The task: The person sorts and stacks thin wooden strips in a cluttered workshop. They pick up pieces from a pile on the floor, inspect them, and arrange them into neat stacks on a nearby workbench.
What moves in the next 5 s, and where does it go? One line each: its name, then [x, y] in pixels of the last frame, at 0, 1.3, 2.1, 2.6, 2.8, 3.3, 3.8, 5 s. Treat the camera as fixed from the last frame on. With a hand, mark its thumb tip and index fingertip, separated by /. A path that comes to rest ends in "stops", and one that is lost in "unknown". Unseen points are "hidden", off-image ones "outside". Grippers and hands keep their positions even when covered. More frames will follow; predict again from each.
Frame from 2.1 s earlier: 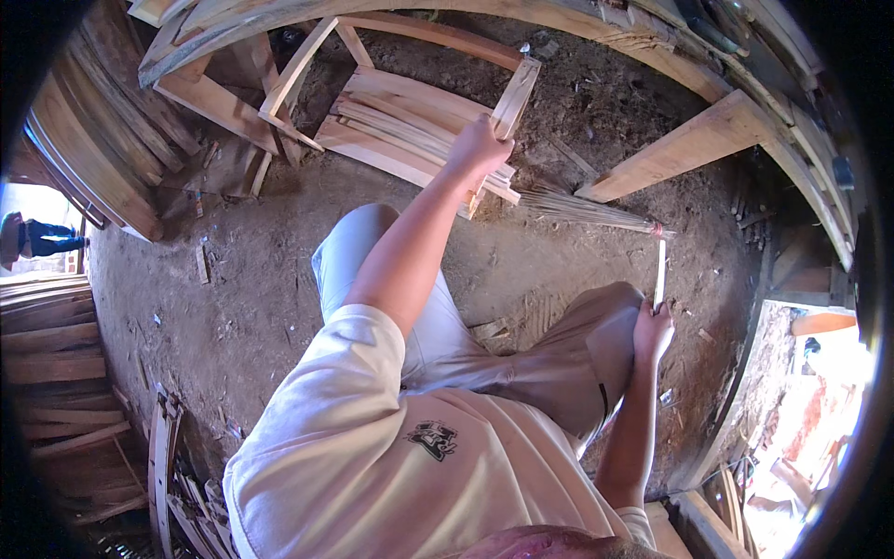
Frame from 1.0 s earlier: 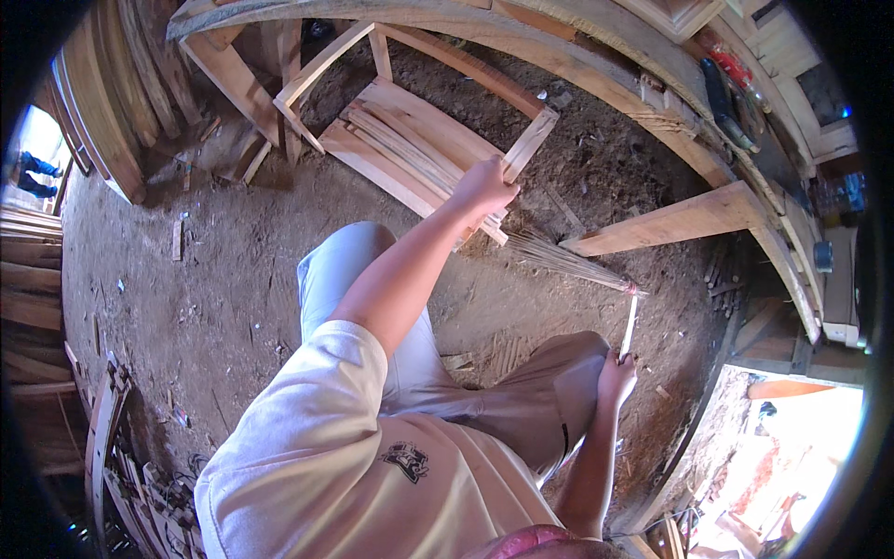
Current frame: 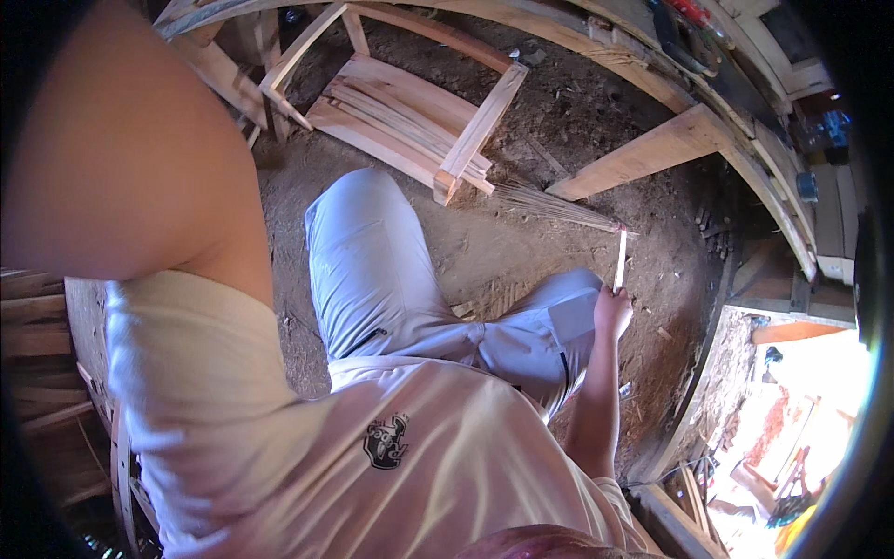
short wooden strip: [620, 263] [702, 299] [655, 332] [663, 399] [655, 379] [649, 356] [596, 289] [663, 330]
right hand: [607, 284]/[613, 292] [697, 296]/[695, 285] [674, 338]/[668, 316] [675, 405]/[674, 387] [670, 389]/[667, 370] [660, 363]/[654, 345] [610, 287]/[598, 274] [613, 384]/[599, 384]

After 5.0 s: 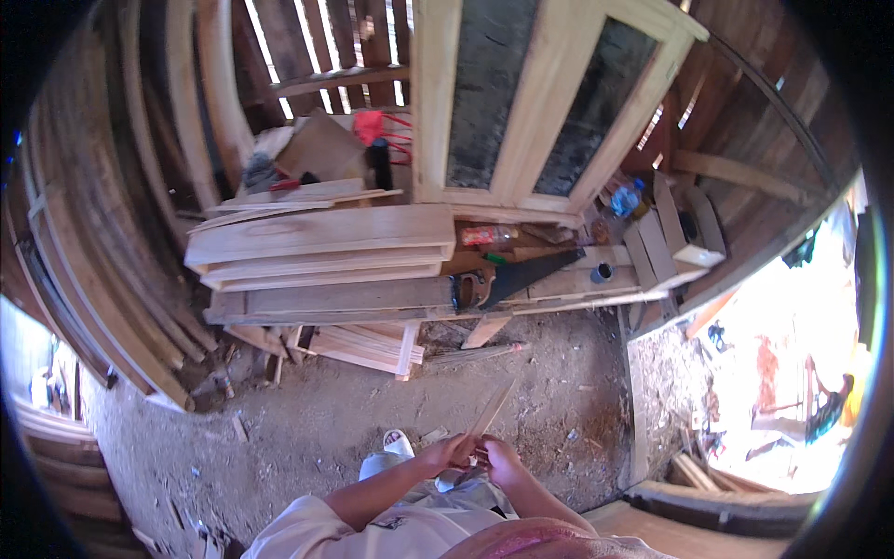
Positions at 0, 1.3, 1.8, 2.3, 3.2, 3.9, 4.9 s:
short wooden strip: [489, 416] [487, 384] [478, 351] [482, 366] [484, 400] [490, 419] [513, 465]
left hand: [464, 433]/[480, 447] [294, 335]/[293, 333] [262, 226]/[265, 205] [273, 231]/[281, 212] [278, 219]/[282, 211] [283, 223]/[287, 212] [286, 219]/[291, 212]
right hand: [479, 440]/[474, 442] [487, 387]/[483, 381] [461, 369]/[460, 360] [464, 383]/[460, 376] [471, 406]/[467, 401] [481, 424]/[474, 418] [501, 461]/[497, 461]

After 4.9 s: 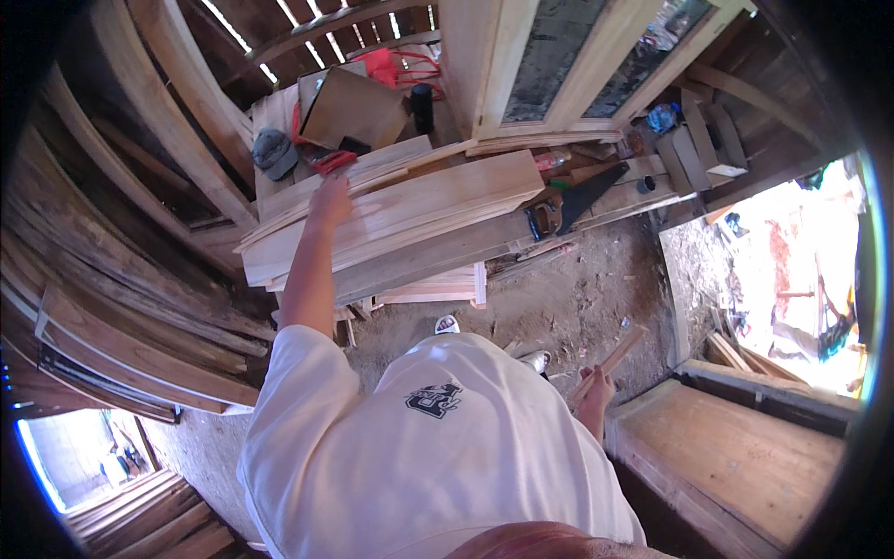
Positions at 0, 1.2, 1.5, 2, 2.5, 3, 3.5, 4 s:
short wooden strip: [608, 366] [490, 173] [465, 180] [508, 180] [610, 322] [589, 412] stops
bundle of long thin wooden strips: [356, 184] [344, 197] [325, 203] [329, 202] [402, 267] [406, 270] stops
left hand: [342, 194]/[342, 185] [360, 197]/[353, 184] [360, 197]/[351, 185] [349, 199]/[344, 190] [433, 275]/[437, 257] [430, 267]/[432, 253] [425, 266]/[422, 255] [415, 273]/[414, 258]
right hand: [598, 365]/[594, 365] [491, 206]/[488, 204] [477, 212]/[473, 213] [517, 224]/[513, 224] [598, 352]/[596, 351] [581, 439]/[581, 439] [578, 453]/[579, 452] [578, 445]/[577, 445]

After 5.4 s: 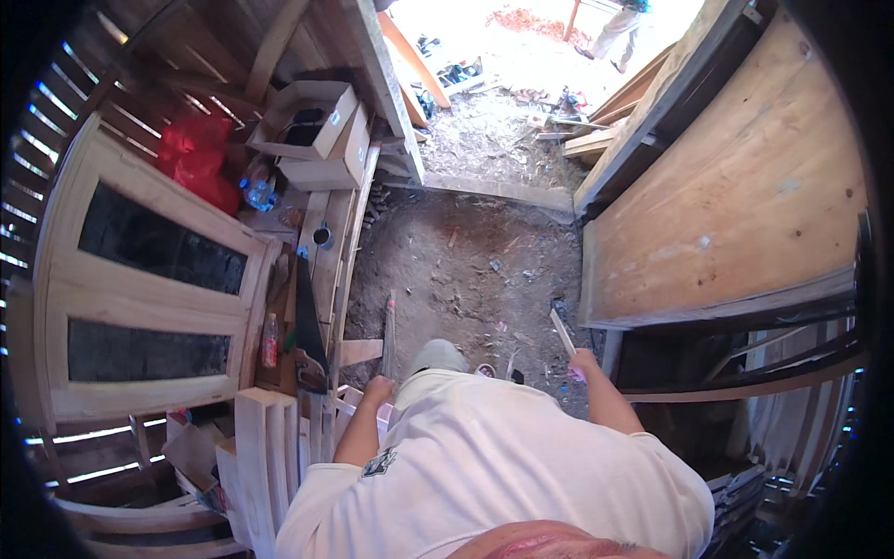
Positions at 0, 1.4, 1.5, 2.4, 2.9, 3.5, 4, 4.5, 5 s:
short wooden strip: [564, 338] [550, 92] [544, 80] [461, 70] [433, 79] hidden hidden [441, 28] [475, 38]
orange-brown wooden slat: hidden hidden hidden hidden hidden hidden [508, 61] [485, 48] [482, 39]
left hand: [395, 386]/[391, 389] [488, 107]/[487, 113] [508, 90]/[508, 97] [460, 68]/[461, 71] [434, 77]/[436, 82] [478, 105]/[479, 111] [467, 106]/[466, 113] [447, 32]/[444, 34] [478, 39]/[479, 41]
right hand: [571, 361]/[567, 361] [560, 108]/[557, 117] [553, 92]/[550, 102] [579, 157]/[585, 165] [566, 93]/[572, 98] [523, 69]/[527, 70] [519, 64]/[520, 64] [490, 48]/[487, 52] [486, 43]/[483, 45]

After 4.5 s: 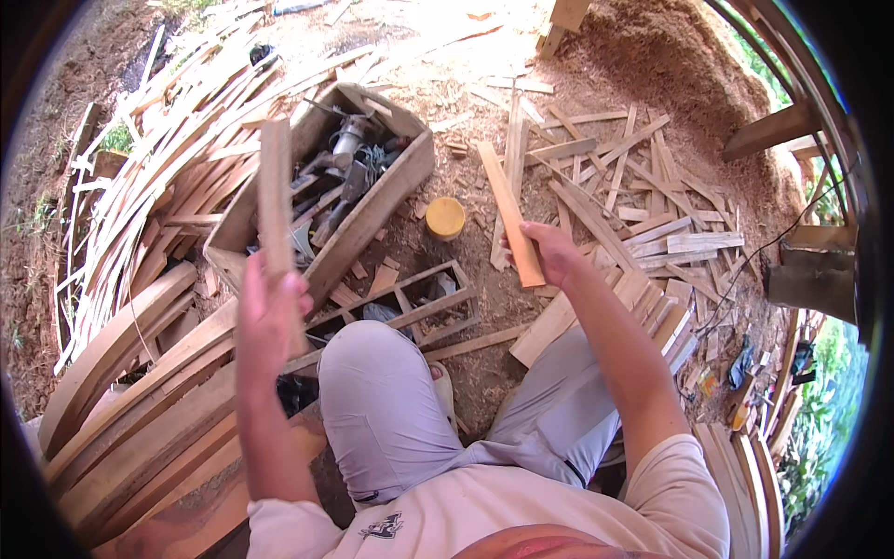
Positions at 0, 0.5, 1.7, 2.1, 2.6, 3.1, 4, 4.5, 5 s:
short wooden strip: [279, 231] [473, 202] [483, 212] [459, 212] hidden hidden hidden hidden hidden
orange-brown wooden slat: [510, 212] [502, 208] [503, 228] [493, 216] [477, 241] [444, 254] [423, 260] [459, 242] [463, 216]
thick pale wooden strip: hidden hidden hidden hidden hidden [687, 246] [685, 241] [622, 229] [486, 233]
left hand: [295, 279]/[295, 263] [481, 221]/[488, 215] [486, 219]/[494, 223] [456, 190]/[476, 202] [483, 218]/[486, 224] [450, 246]/[452, 247] [425, 268]/[426, 262] [465, 232]/[468, 234] [489, 202]/[482, 204]
right hand: [524, 226]/[511, 231] [506, 248]/[495, 239] [503, 255]/[501, 252] [496, 252]/[486, 250] [485, 275]/[490, 275] [645, 246]/[646, 248] [673, 235]/[669, 238] [612, 249]/[606, 246] [495, 296]/[491, 301]

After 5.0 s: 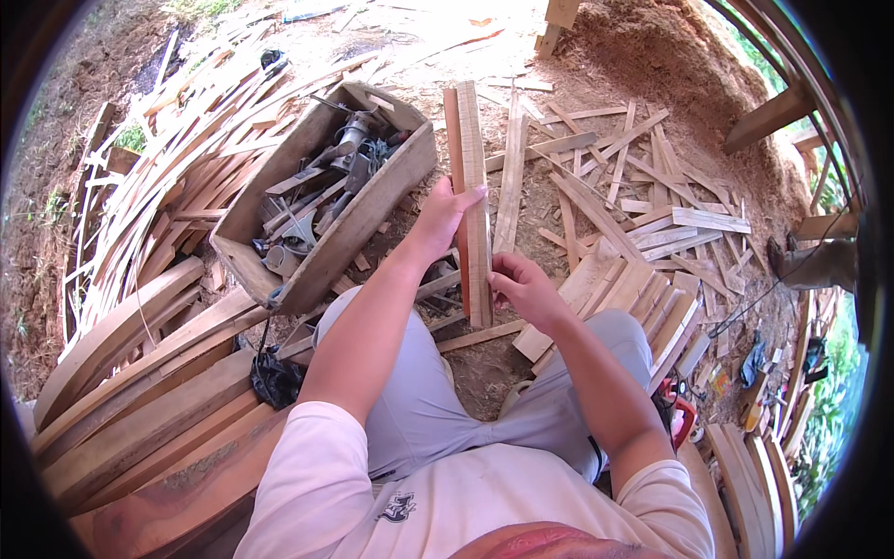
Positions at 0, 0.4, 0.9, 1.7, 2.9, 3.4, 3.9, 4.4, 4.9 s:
orange-brown wooden slat: [457, 196] [448, 202] hidden hidden [387, 259] [458, 229] [488, 268] hidden hidden
thick pale wooden strip: [475, 203] [459, 203] [426, 207] [407, 226] [382, 239] [458, 215] [500, 248] [512, 252] [523, 254]
flat pale wooden slat: [511, 175] [511, 175] [511, 175] [511, 179] [390, 214] [468, 184] [516, 223] hidden hidden
wide brown wooden slat: [542, 151] [542, 151] [542, 151] [542, 151] [519, 138] [567, 223] [525, 263] [502, 253] [492, 253]
left hand: [481, 180]/[476, 185] [477, 190]/[469, 189] [430, 182]/[424, 182] [414, 216]/[412, 219] [401, 211]/[411, 214] [479, 193]/[483, 198] [528, 225]/[537, 225] [533, 246]/[526, 239] [529, 258]/[518, 244]
right hand: [490, 274]/[486, 279] [474, 276]/[480, 279] [504, 310]/[513, 295] [512, 215]/[513, 213] [512, 124]/[509, 117] [627, 127]/[622, 121] [583, 171]/[579, 167] [570, 170]/[567, 168] [543, 177]/[541, 178]

